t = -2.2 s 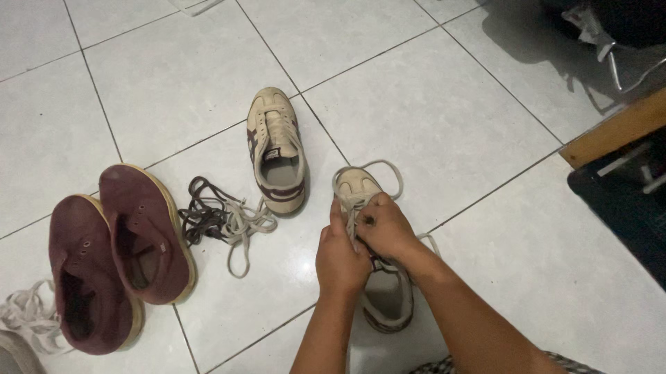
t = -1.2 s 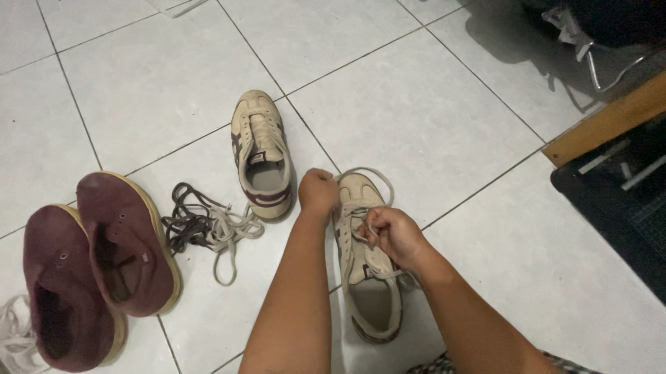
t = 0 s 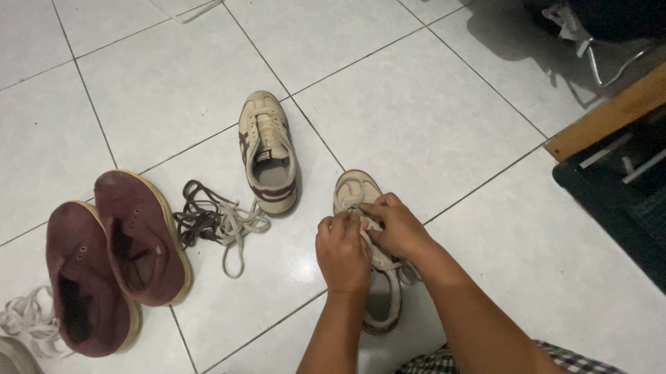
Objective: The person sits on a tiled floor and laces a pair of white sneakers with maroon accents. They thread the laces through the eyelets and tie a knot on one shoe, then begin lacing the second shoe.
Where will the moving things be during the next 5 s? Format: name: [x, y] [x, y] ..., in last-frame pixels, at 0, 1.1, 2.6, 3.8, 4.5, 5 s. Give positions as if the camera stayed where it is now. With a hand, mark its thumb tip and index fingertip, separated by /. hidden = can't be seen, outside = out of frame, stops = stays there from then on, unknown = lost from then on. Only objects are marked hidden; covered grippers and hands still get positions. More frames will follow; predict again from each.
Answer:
off-white shoelace: [361, 219] [357, 215] [381, 224] [352, 218] [367, 224] [358, 230]
left hand: [357, 231]/[357, 212] [366, 239]/[362, 248] [352, 215]/[353, 210] [344, 235]/[343, 221] [358, 248]/[362, 231] [381, 258]/[368, 267]
right hand: [366, 231]/[360, 206] [363, 234]/[360, 207] [399, 208]/[391, 213] [356, 213]/[360, 214] [384, 198]/[376, 197] [351, 232]/[356, 238]

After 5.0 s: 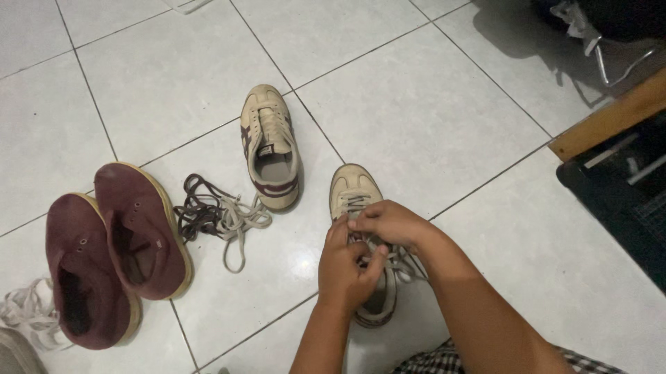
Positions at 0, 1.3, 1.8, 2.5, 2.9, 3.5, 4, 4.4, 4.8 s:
off-white shoelace: [360, 222] [400, 180] [378, 179] [383, 170] [370, 208] [373, 218] [376, 219] [373, 204] [370, 204]
left hand: [383, 251]/[370, 260] [402, 160]/[413, 159] [369, 127]/[384, 126] [350, 98]/[360, 87] [352, 195]/[348, 184] [363, 223]/[364, 215] [367, 226]/[365, 212] [363, 225]/[365, 211] [362, 220]/[367, 212]
right hand: [353, 225]/[358, 231] [409, 158]/[399, 130] [406, 185]/[385, 158] [408, 207]/[411, 214] [387, 206]/[384, 202] [384, 233]/[375, 231] [395, 243]/[382, 240] [380, 213]/[382, 208] [374, 211]/[374, 203]

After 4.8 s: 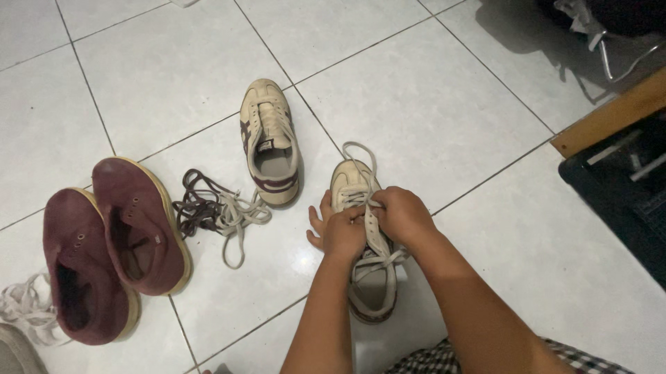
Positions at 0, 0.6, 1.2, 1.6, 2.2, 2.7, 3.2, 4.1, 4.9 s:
off-white shoelace: [370, 203] [371, 204] [371, 206] [364, 212] [361, 214] [361, 214] [354, 230] [350, 219] [355, 216]
left hand: [362, 219]/[368, 212] [369, 223]/[366, 213] [371, 230]/[368, 222] [360, 221]/[362, 222] [357, 238]/[361, 222] [356, 230]/[359, 233] [296, 206]/[300, 216] [320, 207]/[327, 216] [359, 218]/[357, 215]
right hand: [375, 210]/[374, 202] [374, 209]/[374, 202] [372, 217]/[373, 210] [372, 235]/[369, 211] [371, 249]/[370, 224] [374, 243]/[373, 215] [377, 231]/[377, 211] [374, 229]/[373, 212] [377, 226]/[378, 215]

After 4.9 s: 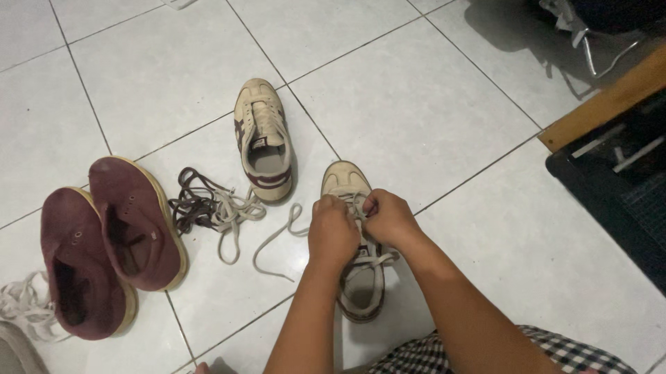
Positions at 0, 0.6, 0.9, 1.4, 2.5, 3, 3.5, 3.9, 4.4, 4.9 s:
off-white shoelace: [344, 211] [348, 212] [345, 213] [344, 217] [346, 201] [336, 205] [343, 208] [348, 190] [332, 201] [343, 209]
left hand: [348, 213]/[346, 211] [344, 221]/[340, 207] [348, 220]/[342, 218] [340, 221]/[343, 226] [343, 210]/[342, 219] [336, 173]/[345, 178] [330, 212]/[330, 206] [344, 201]/[342, 179] [303, 178]/[306, 174] [323, 215]/[321, 204]
right hand: [366, 220]/[367, 210] [365, 222]/[368, 213] [366, 217]/[370, 210] [351, 223]/[350, 214] [357, 173]/[351, 190] [324, 225]/[325, 211] [362, 161]/[341, 168] [365, 155]/[343, 170] [336, 234]/[334, 214] [370, 199]/[372, 199]

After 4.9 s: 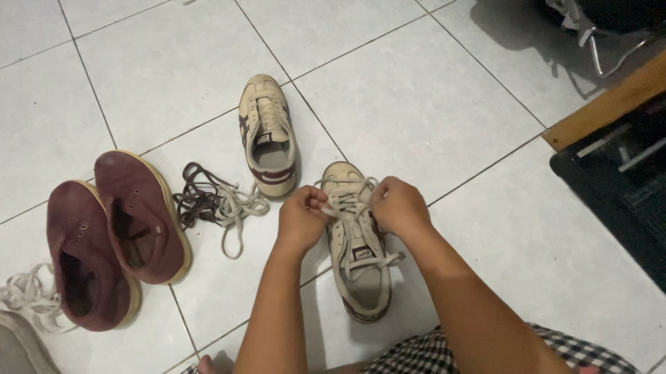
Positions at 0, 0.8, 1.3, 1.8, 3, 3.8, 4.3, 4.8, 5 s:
off-white shoelace: [347, 205] [333, 194] [334, 204] [334, 204] [367, 194] [356, 205] [341, 209] [359, 230] [353, 217]
left hand: [327, 211]/[325, 200] [293, 206]/[288, 201] [326, 211]/[320, 203] [327, 213]/[322, 204] [350, 215]/[314, 194] [345, 207]/[345, 203] [323, 190]/[333, 203] [361, 241]/[360, 245] [347, 220]/[357, 223]
right hand: [375, 195]/[376, 196] [340, 227]/[341, 216] [338, 228]/[341, 216] [339, 229]/[338, 216] [431, 156]/[432, 162] [353, 231]/[357, 200] [350, 231]/[353, 208] stops

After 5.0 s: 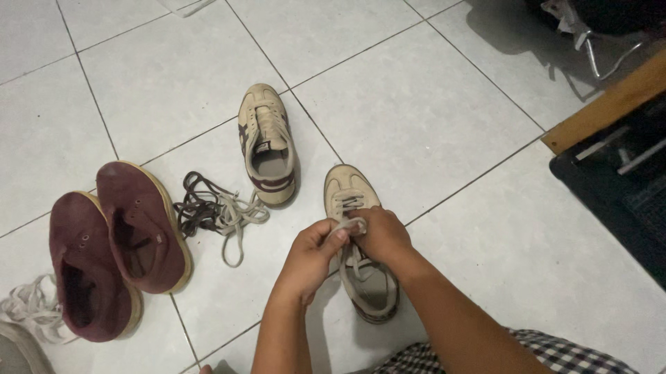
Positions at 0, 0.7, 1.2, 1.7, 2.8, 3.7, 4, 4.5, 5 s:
left hand: [344, 230]/[354, 232] [346, 241]/[333, 246] [352, 243]/[354, 253] [357, 244]/[354, 241] [345, 249]/[344, 238] [353, 241]/[349, 240] [367, 268]/[360, 268] [377, 278]/[365, 279] [366, 261]/[357, 252]
right hand: [351, 236]/[351, 215] [351, 238]/[351, 210] [361, 229]/[359, 208] [361, 228]/[357, 210] [364, 215]/[379, 195] [356, 237]/[352, 222] [357, 235]/[352, 226] [355, 230]/[353, 228] [377, 179]/[375, 200]

